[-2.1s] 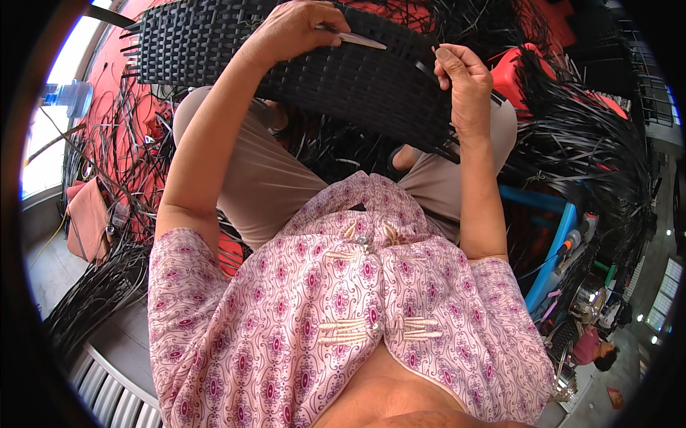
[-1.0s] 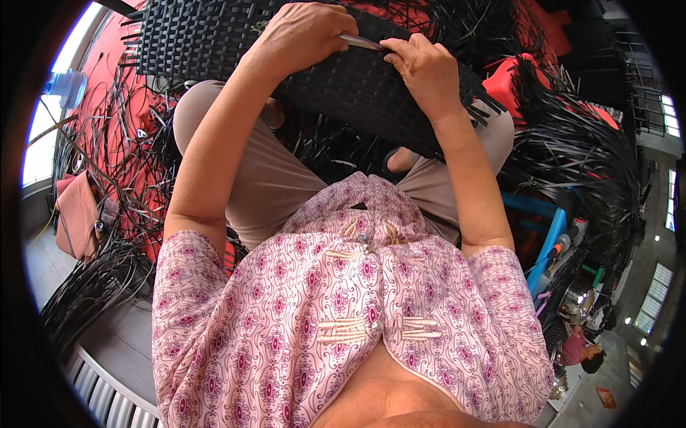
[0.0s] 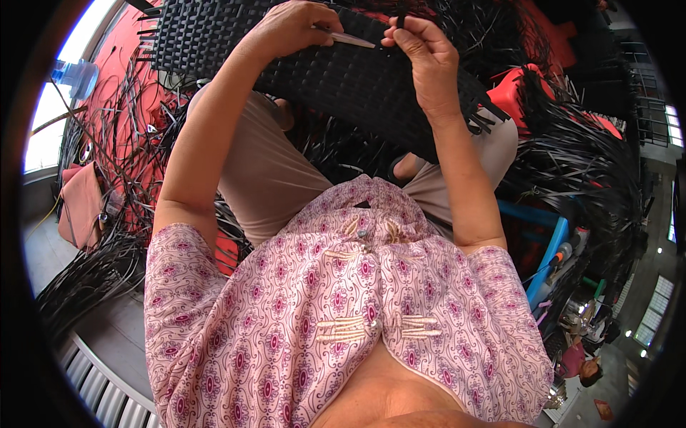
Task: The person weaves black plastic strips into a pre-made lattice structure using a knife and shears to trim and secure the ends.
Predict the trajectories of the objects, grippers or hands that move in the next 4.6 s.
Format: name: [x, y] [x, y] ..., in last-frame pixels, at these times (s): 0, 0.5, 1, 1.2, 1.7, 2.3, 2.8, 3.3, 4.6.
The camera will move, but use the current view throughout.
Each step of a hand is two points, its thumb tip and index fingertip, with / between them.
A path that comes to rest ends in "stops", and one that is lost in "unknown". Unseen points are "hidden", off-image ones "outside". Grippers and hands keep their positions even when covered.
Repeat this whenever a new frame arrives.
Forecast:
black woven lattice panel: [327, 73] [325, 74] [320, 75] [317, 73] [311, 73] [316, 70] [314, 70] [312, 71] [304, 72]
pointed metal weaving knife: [341, 37] [349, 38] [339, 36] [331, 37] [306, 33] [311, 28] [320, 31] [316, 29] [274, 22]
black plastic weaving strip: [400, 22] [393, 54] [383, 54] [373, 51] [361, 46] [369, 8] [364, 43] [358, 40] [344, 9]
left hand: [332, 40]/[338, 29] [345, 43]/[352, 31] [332, 38]/[336, 28] [320, 37]/[324, 27] [296, 36]/[300, 26] [301, 32]/[307, 21] [310, 36]/[319, 22] [305, 34]/[312, 22] [264, 25]/[265, 16]
right hand: [398, 31]/[394, 21] [408, 58]/[417, 70] [388, 54]/[399, 54] [373, 45]/[380, 28] [363, 42]/[367, 40] [369, 15]/[365, 9] [377, 44]/[382, 49] [365, 43]/[375, 44] outside

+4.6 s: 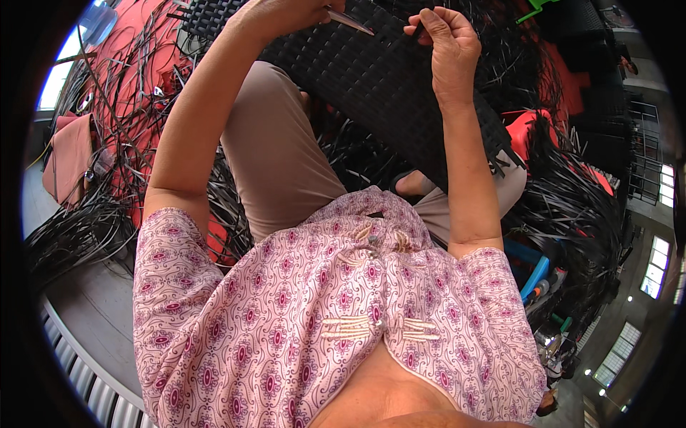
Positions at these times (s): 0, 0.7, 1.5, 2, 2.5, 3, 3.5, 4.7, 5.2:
black woven lattice panel: [354, 77] [355, 77] [350, 76] [347, 72] [348, 69] [345, 70] [345, 70] [335, 63] [337, 59]
pointed metal weaving knife: [339, 17] [345, 22] [349, 22] [335, 19] [306, 9] [311, 10] [326, 12] [304, 9] outside
black plastic weaving strip: [417, 30] [417, 20] [382, 40] [367, 32] [373, 8] outside [373, 33] [335, 17] outside
left hand: [327, 16]/[331, 7] [333, 27]/[344, 17] [337, 25]/[345, 16] [326, 20]/[330, 13] [293, 11]/[298, 3] [300, 14]/[307, 5] [312, 17]/[324, 7] [288, 13]/[293, 5] [263, 3]/outside
right hand: [426, 11]/[422, 12] [418, 23]/[412, 19] [388, 43]/[394, 44] [367, 38]/[373, 28] outside outside [385, 32]/[388, 30] [335, 16]/[342, 14] outside

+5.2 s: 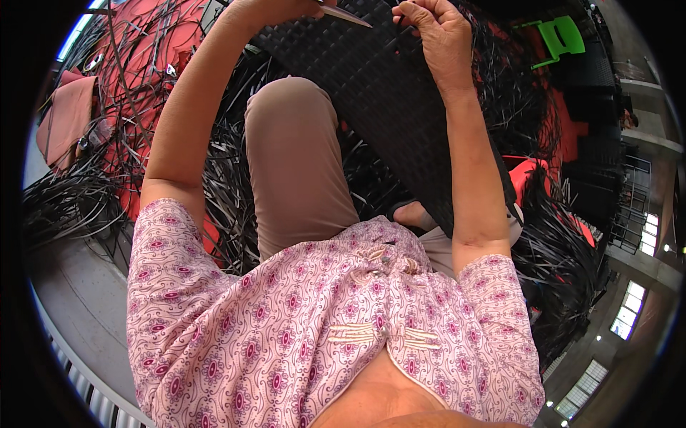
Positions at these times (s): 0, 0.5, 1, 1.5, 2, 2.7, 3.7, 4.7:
black woven lattice panel: [384, 94] [380, 93] [378, 90] [374, 89] [366, 81] [357, 78] [376, 85] [451, 105]
pointed metal weaving knife: [334, 12] [342, 15] [351, 18] [361, 19] [356, 16] [347, 10] hidden [314, 13]
black plastic weaving strip: [399, 21] [395, 26] [404, 41] [397, 48] [384, 39] [376, 29] hidden hidden
left hand: [323, 13]/[329, 5] [324, 18]/[334, 9] [339, 19]/[351, 14] [381, 4]/[348, 0] outside outside outside [317, 1]/[291, 15]
right hand: [401, 6]/[399, 8] [393, 24]/[390, 18] [406, 28]/[403, 19] [399, 44]/[402, 45] [380, 35]/[387, 35] [367, 29]/[376, 24] unknown

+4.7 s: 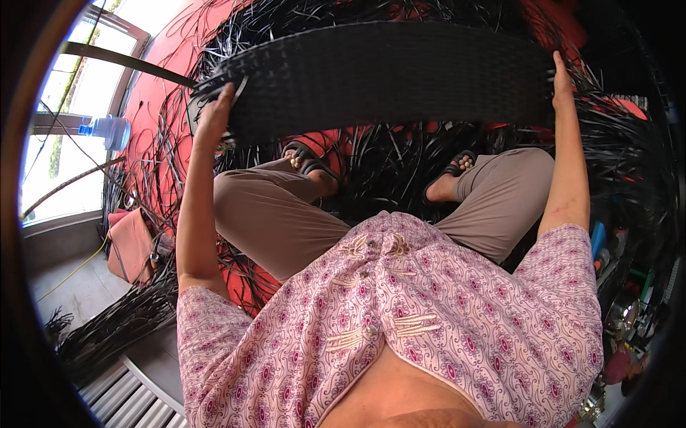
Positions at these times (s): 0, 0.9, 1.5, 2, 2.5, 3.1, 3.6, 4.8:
black woven lattice panel: [386, 75] [361, 147] [412, 133] [422, 142] [422, 142] [425, 130] [429, 129] [411, 126]
pointed metal weaving knife: [238, 91] [281, 198] [281, 218] [146, 347] [233, 209] [342, 118] [346, 113] [331, 123]
black plastic weaving strip: hidden hidden [293, 143] [129, 260] [494, 106] [487, 132] [502, 153] [405, 98]
left hand: [228, 86]/[228, 102] [273, 170]/[263, 189] [269, 177]/[264, 181] [121, 297]/[119, 287] [201, 184]/[243, 184] [337, 132]/[343, 111] [338, 122]/[348, 104] [420, 153]/[428, 139]
right hand: [554, 51]/[544, 58] [357, 114]/[348, 101] [323, 148]/[317, 128] [164, 274]/[169, 262] [628, 97]/[616, 90] [591, 136]/[583, 129] [550, 122]/[544, 117] [408, 96]/[406, 91]

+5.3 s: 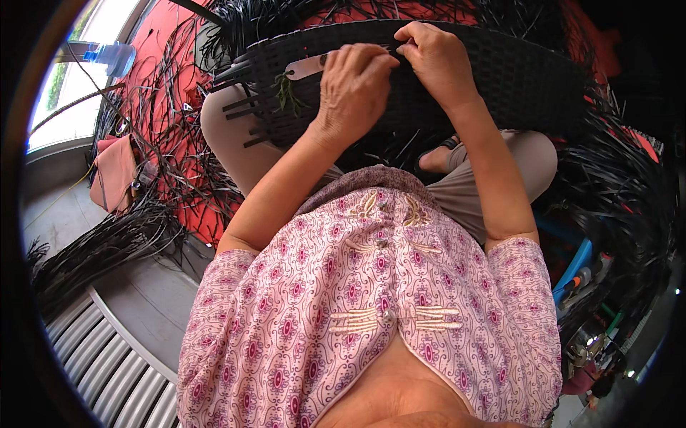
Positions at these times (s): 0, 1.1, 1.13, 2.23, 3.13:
black woven lattice panel: [407, 80] [382, 82] [381, 82] [380, 82] [373, 84]
black plastic weaving strip: [397, 46] [384, 59] [384, 59] [398, 18] [381, 51]
left hand: [384, 72]/[393, 61] [318, 85]/[306, 75] [315, 84]/[302, 75] [313, 61]/[305, 48] [319, 64]/[307, 51]
right hand: [399, 46]/[400, 36] [380, 49]/[378, 45] [379, 50]/[376, 45] [400, 25]/[393, 21] [393, 50]/[393, 50]

